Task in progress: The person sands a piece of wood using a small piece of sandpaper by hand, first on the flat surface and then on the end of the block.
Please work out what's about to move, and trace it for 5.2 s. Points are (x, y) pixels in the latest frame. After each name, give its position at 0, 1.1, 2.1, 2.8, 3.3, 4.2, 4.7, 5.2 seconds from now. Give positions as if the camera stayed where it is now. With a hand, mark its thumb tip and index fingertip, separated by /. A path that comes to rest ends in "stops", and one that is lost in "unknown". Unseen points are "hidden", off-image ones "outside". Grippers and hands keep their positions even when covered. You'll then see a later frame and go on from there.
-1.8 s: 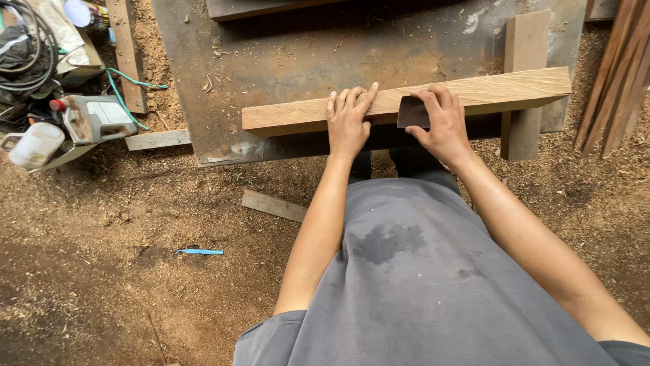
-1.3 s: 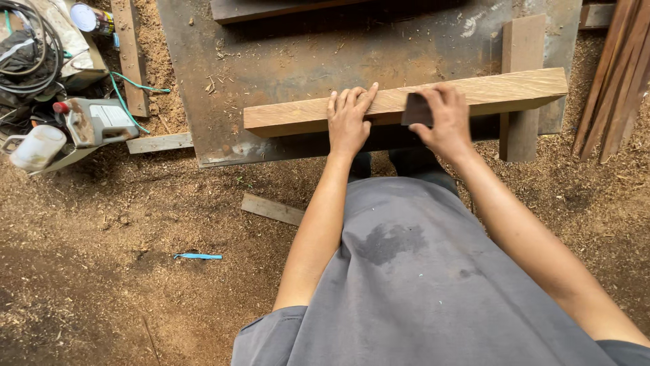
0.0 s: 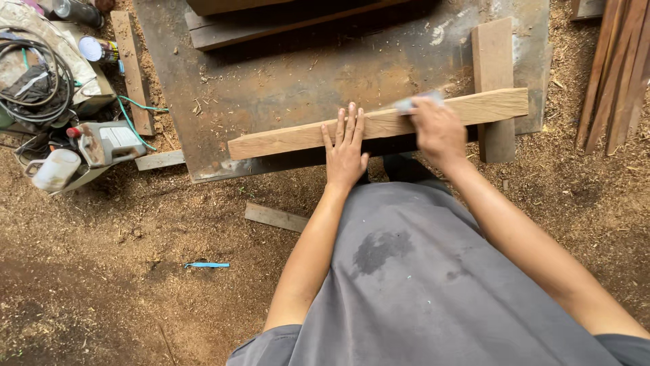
long light-brown wooden plank: (380, 124) (392, 125) (374, 116) (372, 114) (372, 116) (379, 112) (371, 104) (376, 109)
small dark piece of sandpaper: (419, 102) (468, 114) (394, 108) (397, 109) (366, 113) (328, 120) (334, 109) (306, 117)
left hand: (366, 154)/(360, 110) (406, 161)/(419, 118) (382, 160)/(367, 125) (367, 155)/(353, 124) (324, 156)/(307, 123) (312, 160)/(305, 123) (309, 156)/(290, 122) (282, 149)/(265, 122)
right hand: (416, 116)/(415, 106) (472, 131)/(464, 126) (401, 125)/(398, 116) (404, 127)/(404, 121) (372, 133)/(375, 127) (327, 137)/(330, 135) (329, 125)/(335, 126) (301, 132)/(306, 132)

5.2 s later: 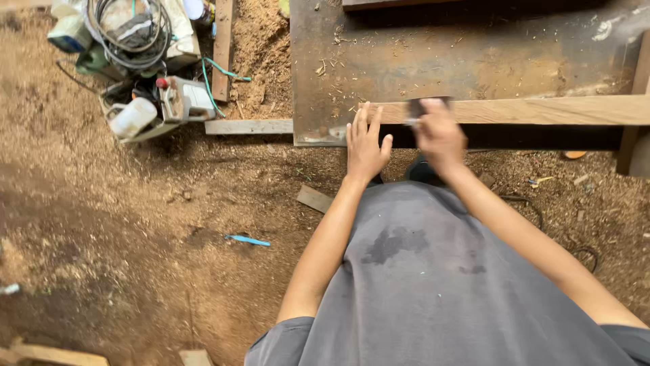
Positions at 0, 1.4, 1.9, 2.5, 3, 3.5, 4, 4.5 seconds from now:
long light-brown wooden plank: (518, 111) (520, 118) (563, 121) (533, 134) (539, 132) (541, 132) (541, 131) (521, 131)
small dark piece of sandpaper: (428, 109) (442, 116) (480, 120) (491, 127) (527, 117) (584, 116) (570, 114) (544, 115)
left hand: (388, 139)/(378, 108) (378, 145)/(370, 107) (415, 153)/(424, 109) (439, 163)/(454, 117) (439, 166)/(463, 122) (442, 163)/(468, 119) (442, 161)/(469, 119) (457, 157)/(481, 114)
right hand: (416, 124)/(422, 125) (427, 127)/(435, 116) (471, 130)/(479, 118) (482, 143)/(480, 132) (517, 127)/(510, 118) (565, 116)/(560, 120) (560, 117)/(552, 116) (530, 128)/(529, 119)

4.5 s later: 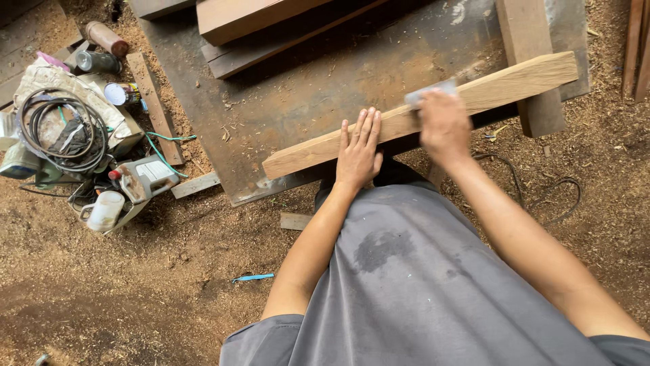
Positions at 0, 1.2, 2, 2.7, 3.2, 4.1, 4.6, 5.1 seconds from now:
long light-brown wooden plank: (420, 114) (417, 117) (417, 100) (415, 104) (412, 108) (405, 116) (398, 121) (398, 118)
small dark piece of sandpaper: (431, 94) (415, 102) (390, 110) (457, 88) (473, 87) (438, 95) (500, 69) (517, 61)
left hand: (378, 155)/(376, 114) (392, 144)/(383, 112) (376, 128)/(376, 89) (372, 137)/(375, 99) (371, 136)/(375, 103) (409, 103)/(404, 87) (418, 102)/(408, 102) (434, 116)/(417, 90)
right hand: (423, 110)/(421, 102) (412, 120)/(406, 107) (387, 123)/(391, 119) (435, 88)/(433, 92) (457, 93)/(458, 93) (437, 108)/(432, 108) (499, 80)/(494, 89) (504, 74)/(508, 75)

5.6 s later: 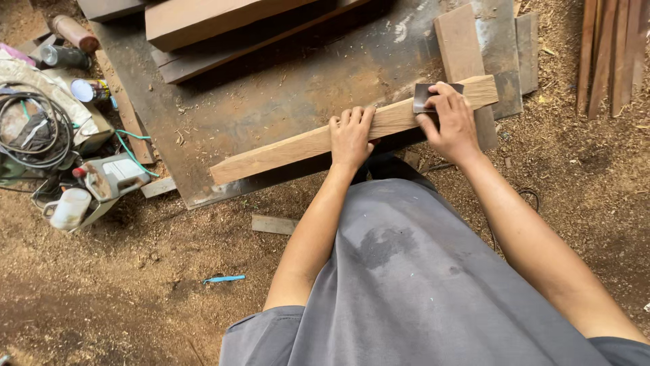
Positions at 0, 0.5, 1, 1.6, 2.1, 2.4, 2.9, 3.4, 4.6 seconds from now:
long light-brown wooden plank: (355, 130) (347, 111) (350, 130) (351, 114) (348, 120) (351, 120) (353, 138) (356, 136) (351, 142)
small dark piece of sandpaper: (435, 98) (424, 78) (426, 110) (427, 101) (441, 96) (446, 96) (409, 122) (408, 114) (472, 113)
left hand: (368, 144)/(370, 109) (370, 121)/(355, 82) (354, 138)/(355, 113) (345, 125)/(352, 99) (349, 134)/(359, 100) (376, 144)/(360, 101) (372, 165)/(381, 112) (375, 156)/(378, 111) (378, 167)/(392, 123)
right hand: (421, 117)/(429, 104) (412, 98)/(405, 89) (414, 130)/(410, 123) (414, 122)/(410, 114) (432, 111)/(426, 103) (435, 111)/(431, 103) (403, 132)/(403, 126) (392, 123)/(396, 117) (457, 111)/(457, 110)

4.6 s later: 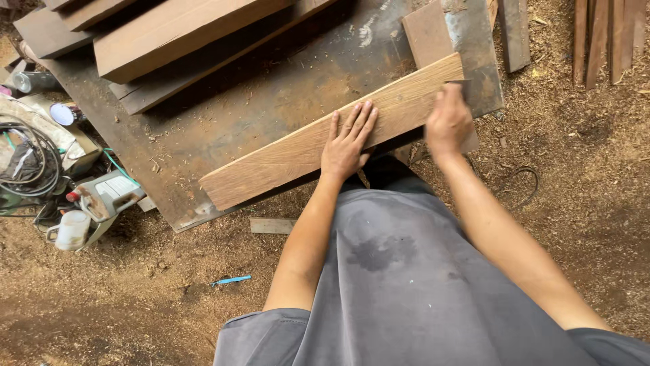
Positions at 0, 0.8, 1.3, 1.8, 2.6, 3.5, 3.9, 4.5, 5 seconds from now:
long light-brown wooden plank: (337, 135) (338, 138) (344, 123) (357, 113) (366, 108) (360, 104) (354, 100) (351, 100) (348, 102)
small dark piece of sandpaper: (457, 91) (456, 70) (417, 84) (409, 86) (414, 77) (384, 89) (373, 94) (332, 129) (343, 101)
left hand: (367, 156)/(375, 111) (366, 154)/(375, 114) (358, 160)/(349, 124) (350, 161)/(334, 125) (350, 167)/(326, 133) (332, 168)/(307, 138) (335, 165)/(306, 136) (339, 166)/(314, 135) (340, 164)/(313, 136)
right hand: (442, 91)/(441, 89) (437, 72)/(437, 74) (401, 88)/(399, 88) (400, 96)/(397, 96) (403, 90)/(401, 80) (381, 103)/(382, 104) (370, 111)/(372, 109) (343, 142)/(340, 141) (353, 113)/(346, 111)

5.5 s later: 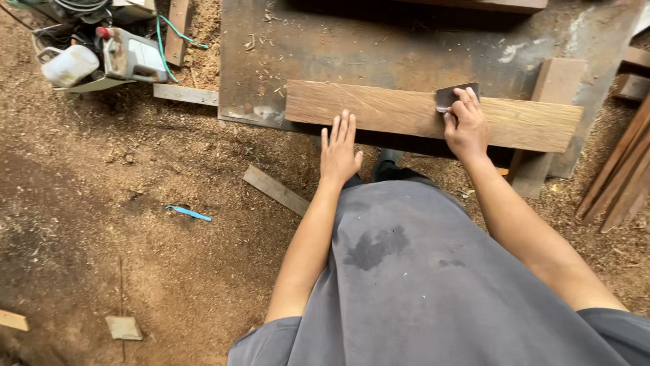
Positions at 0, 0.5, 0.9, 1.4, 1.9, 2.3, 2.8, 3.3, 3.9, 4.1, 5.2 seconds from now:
long light-brown wooden plank: (431, 114) (449, 119) (446, 124) (445, 113) (454, 113) (456, 110) (455, 106) (458, 103) (454, 106) (454, 106) (453, 118)
small dark piece of sandpaper: (456, 98) (418, 108) (430, 112) (379, 110) (348, 116) (347, 115) (342, 110) (355, 83) (353, 84) (338, 110) (354, 125)
left hand: (358, 153)/(351, 113) (344, 154)/(346, 112) (339, 154)/(341, 112) (337, 151)/(335, 109) (338, 148)/(333, 108) (338, 140)/(327, 105) (334, 140)/(323, 105) (337, 136)/(320, 106) (330, 130)/(313, 108) (328, 134)/(314, 114) (330, 148)/(327, 108)
right hand: (446, 110)/(449, 108) (411, 125)/(410, 122) (420, 125)/(420, 123) (373, 127)/(372, 126) (348, 138)/(345, 133) (357, 128)/(352, 123) (349, 129)/(341, 120) (351, 104)/(348, 96) (348, 107)/(343, 102) (346, 131)/(339, 125) (354, 136)/(351, 130)

